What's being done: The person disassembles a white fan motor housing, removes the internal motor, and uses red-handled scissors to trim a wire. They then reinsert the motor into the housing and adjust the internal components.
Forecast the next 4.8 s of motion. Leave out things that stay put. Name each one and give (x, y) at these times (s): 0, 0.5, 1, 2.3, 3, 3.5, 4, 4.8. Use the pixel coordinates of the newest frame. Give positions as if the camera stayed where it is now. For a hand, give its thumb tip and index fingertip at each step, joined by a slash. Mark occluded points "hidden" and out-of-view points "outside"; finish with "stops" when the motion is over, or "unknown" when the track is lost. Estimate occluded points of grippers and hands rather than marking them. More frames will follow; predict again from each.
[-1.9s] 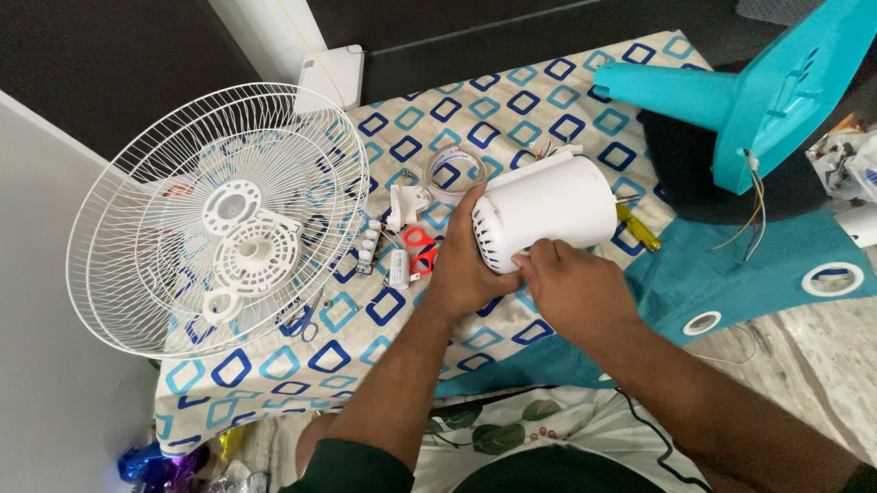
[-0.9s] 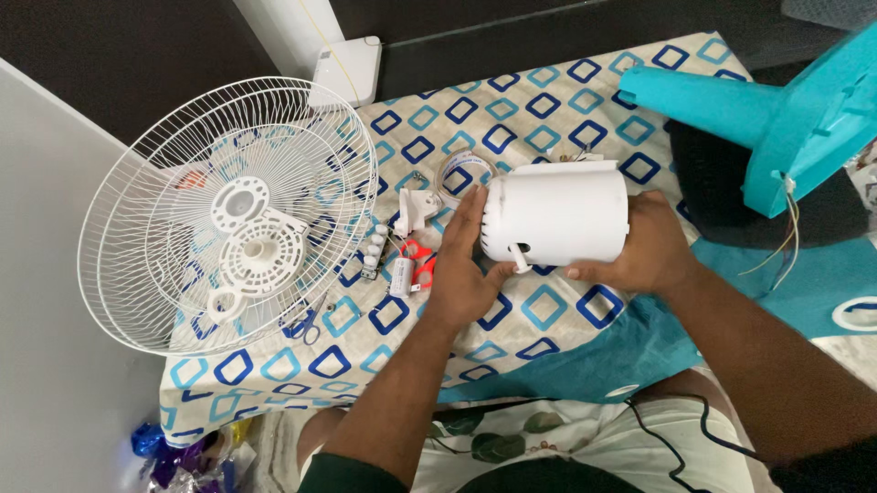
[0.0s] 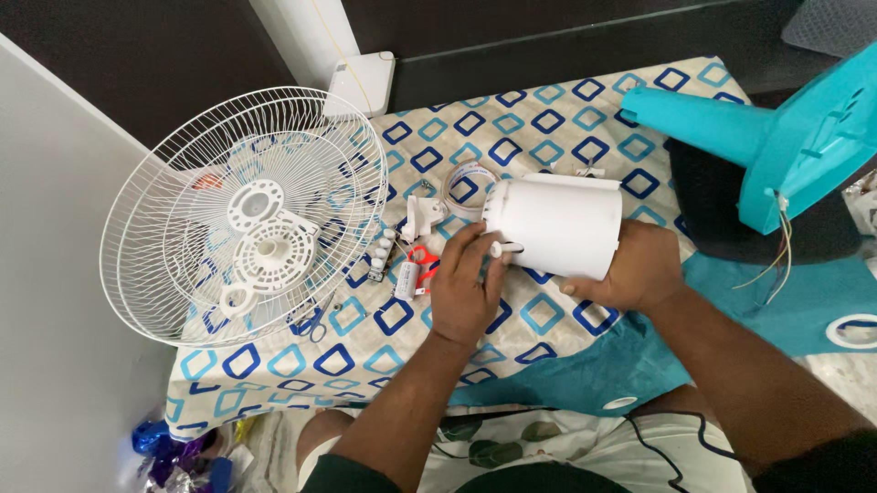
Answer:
white fan motor housing: (555, 226) (557, 228) (558, 224) (553, 228) (479, 173) (525, 152) stops
grey and black fan motor: hidden hidden hidden (619, 250) (590, 222) (577, 241) (567, 257) (561, 253)
small white oscillation knob: (504, 248) (487, 248) (531, 240) (517, 175) (438, 130) (478, 135) (468, 177) (462, 230)
left hand: (507, 259)/(496, 237) (491, 249)/(482, 233) (519, 241)/(515, 226) (511, 169)/(524, 181) (428, 126)/(441, 132) (471, 135)/(475, 133) (466, 178)/(467, 175) (472, 231)/(470, 218)
right hand: (560, 286)/(576, 237) (561, 286)/(584, 237) (573, 287)/(617, 235) (588, 269)/(616, 243) (590, 263)/(633, 248) (580, 280)/(626, 257) (575, 301)/(616, 242) (542, 288)/(521, 221)

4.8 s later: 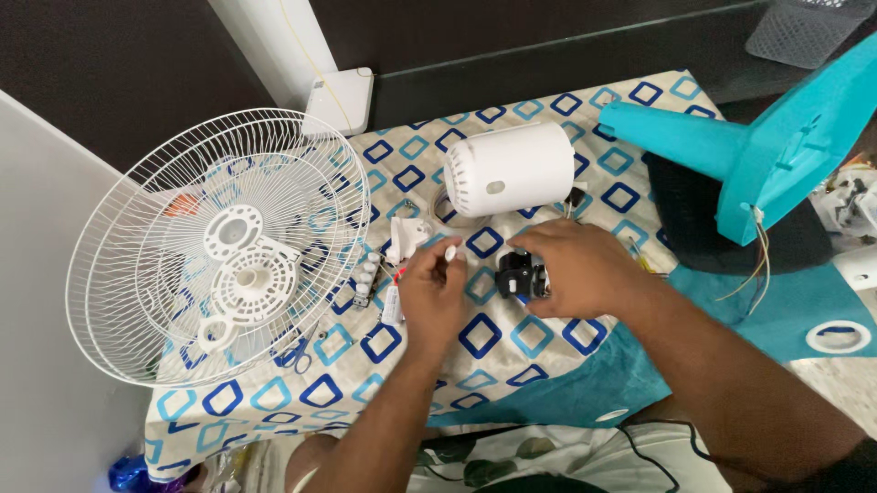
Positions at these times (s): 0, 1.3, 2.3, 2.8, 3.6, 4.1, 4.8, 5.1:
small white oscillation knob: (451, 253) (499, 290) (499, 291) (499, 294) (502, 286) stops
left hand: (461, 255)/(458, 241) (514, 311)/(501, 308) (489, 284)/(508, 300) (502, 289)/(504, 297) (495, 292)/(503, 311) (506, 296)/(495, 300) (489, 282)/(494, 312) (510, 289)/(497, 304)
right hand: (534, 311)/(510, 243) (517, 302)/(524, 241) (516, 301)/(524, 240) (523, 304)/(524, 242) (516, 303)/(522, 241) (517, 301)/(524, 241) stops

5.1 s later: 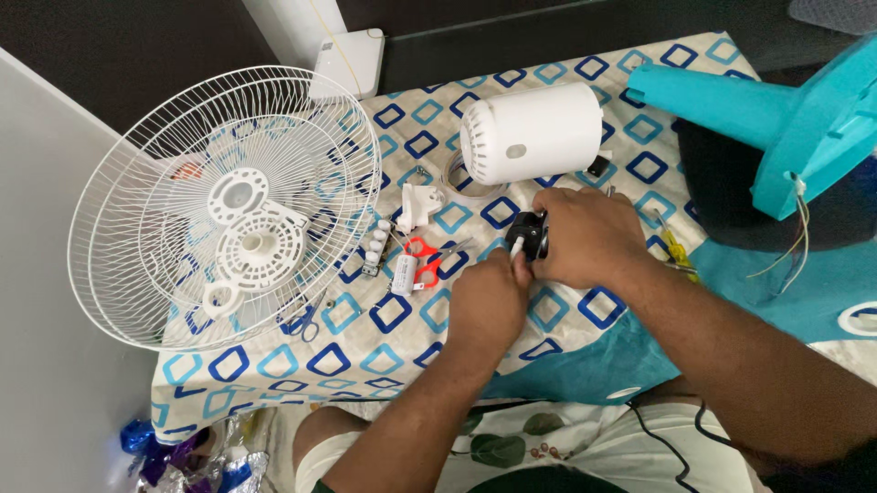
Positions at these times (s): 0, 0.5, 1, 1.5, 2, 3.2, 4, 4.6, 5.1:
left hand: (525, 257)/(510, 273) (508, 259)/(517, 279) (515, 271)/(507, 270) (522, 271)/(516, 273) (495, 263)/(512, 274) (478, 255)/(514, 281) (476, 210)/(534, 204) (480, 201)/(532, 212) (481, 194)/(537, 192)

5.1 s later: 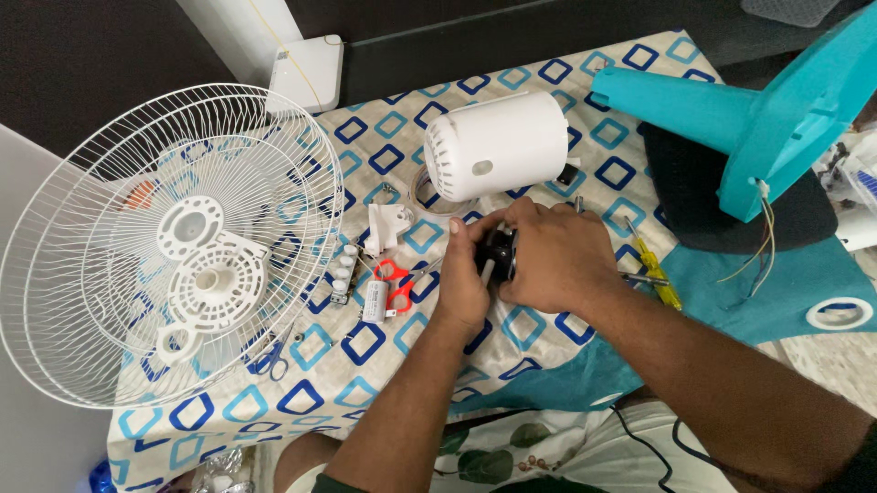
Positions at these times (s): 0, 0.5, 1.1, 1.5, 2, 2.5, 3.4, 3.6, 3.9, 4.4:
small white oscillation knob: (486, 274) (492, 270) (490, 274) (493, 276) (493, 278) (489, 279) (489, 294) (489, 294) (489, 292) (490, 285)
left hand: (453, 221)/(509, 213) (474, 214)/(513, 219) (466, 219)/(500, 208) (475, 229)/(510, 219) (482, 234)/(500, 220) (463, 240)/(472, 222) (497, 313)/(478, 311) (498, 309)/(487, 310) (495, 315)/(482, 309) (485, 298)/(486, 298)

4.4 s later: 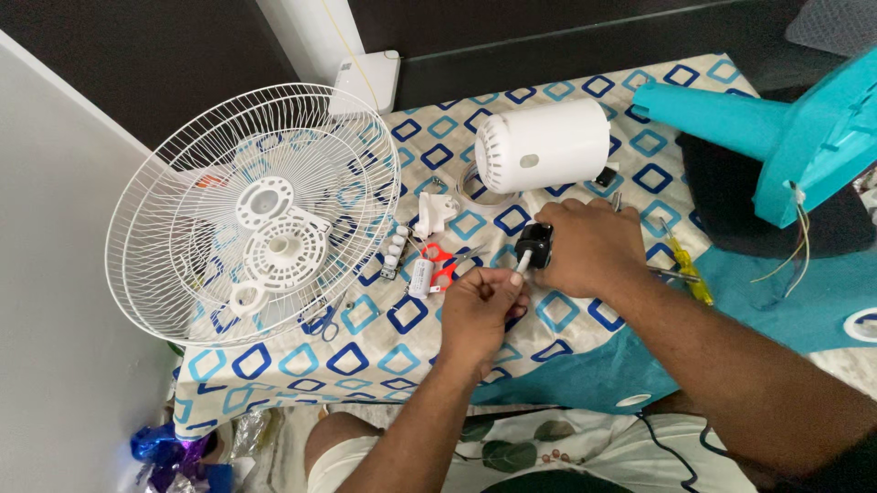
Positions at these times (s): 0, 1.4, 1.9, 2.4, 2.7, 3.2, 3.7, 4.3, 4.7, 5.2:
white fan motor housing: (543, 145) (543, 145) (543, 145) (543, 145) (543, 145) (533, 148) (528, 156) (524, 237) (512, 224) (512, 230)
grey and black fan motor: (570, 249) (573, 249) (570, 259) (573, 254) (588, 245) (635, 230) (644, 237) (594, 296) (568, 285) (574, 283)
small white oscillation knob: (522, 266) hidden (524, 260) (519, 267) (540, 243) (604, 197) (626, 182) hidden hidden hidden
left hand: (517, 277)/(518, 279) (528, 232)/(515, 221) (527, 269)/(521, 278) (533, 292)/(525, 274) (493, 248)/(482, 218) (528, 195)/(484, 114) (511, 224)/(467, 96) (479, 273)/(476, 153) (475, 222)/(501, 212) (478, 235)/(515, 229)
right hand: (538, 284)/(546, 219) (544, 274)/(551, 215) (538, 284)/(549, 220) (570, 298)/(566, 217) (579, 284)/(600, 215) (615, 260)/(633, 212) (631, 248)/(649, 219) (580, 296)/(589, 239) (548, 278)/(583, 228) (567, 297)/(614, 248)

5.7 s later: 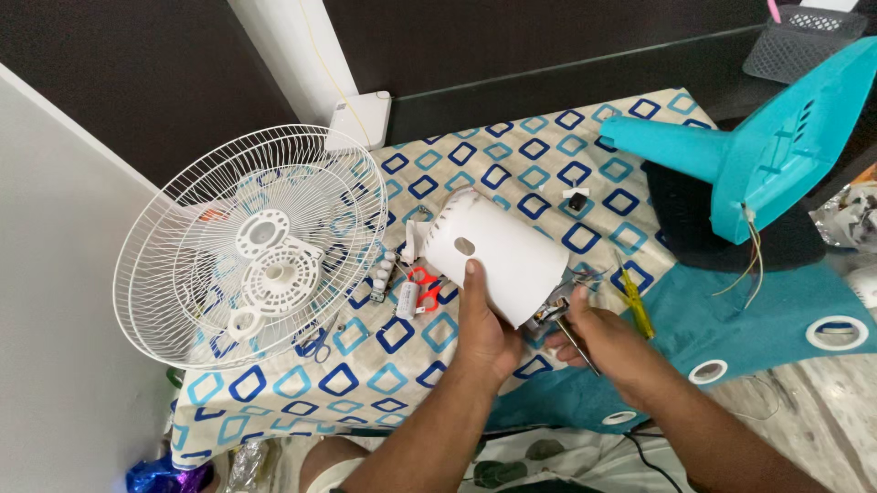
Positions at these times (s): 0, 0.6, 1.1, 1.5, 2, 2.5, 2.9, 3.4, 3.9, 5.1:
white fan motor housing: (495, 255) (512, 264) (516, 267) (510, 266) (514, 265) (516, 271) (519, 275) (528, 266) (522, 265) (520, 254)
grey and black fan motor: (551, 304) hidden hidden hidden hidden hidden hidden hidden hidden (548, 285)
left hand: (467, 261)/(491, 251) (487, 267)/(492, 246) (486, 275)/(497, 252) (474, 275)/(495, 256) (482, 282)/(440, 237) (463, 253)/(455, 243) (458, 254)/(456, 241) (487, 282)/(467, 241) (479, 275)/(462, 255) (525, 278)/(526, 286)
right hand: (576, 287)/(552, 331) (536, 303)/(548, 281) (537, 301)/(545, 284) (538, 308)/(547, 294) (539, 306)/(553, 295) (531, 309)/(552, 275) (522, 311)/(528, 282) (524, 307)/(538, 273) (518, 321)/(529, 273) (568, 306)/(555, 317)

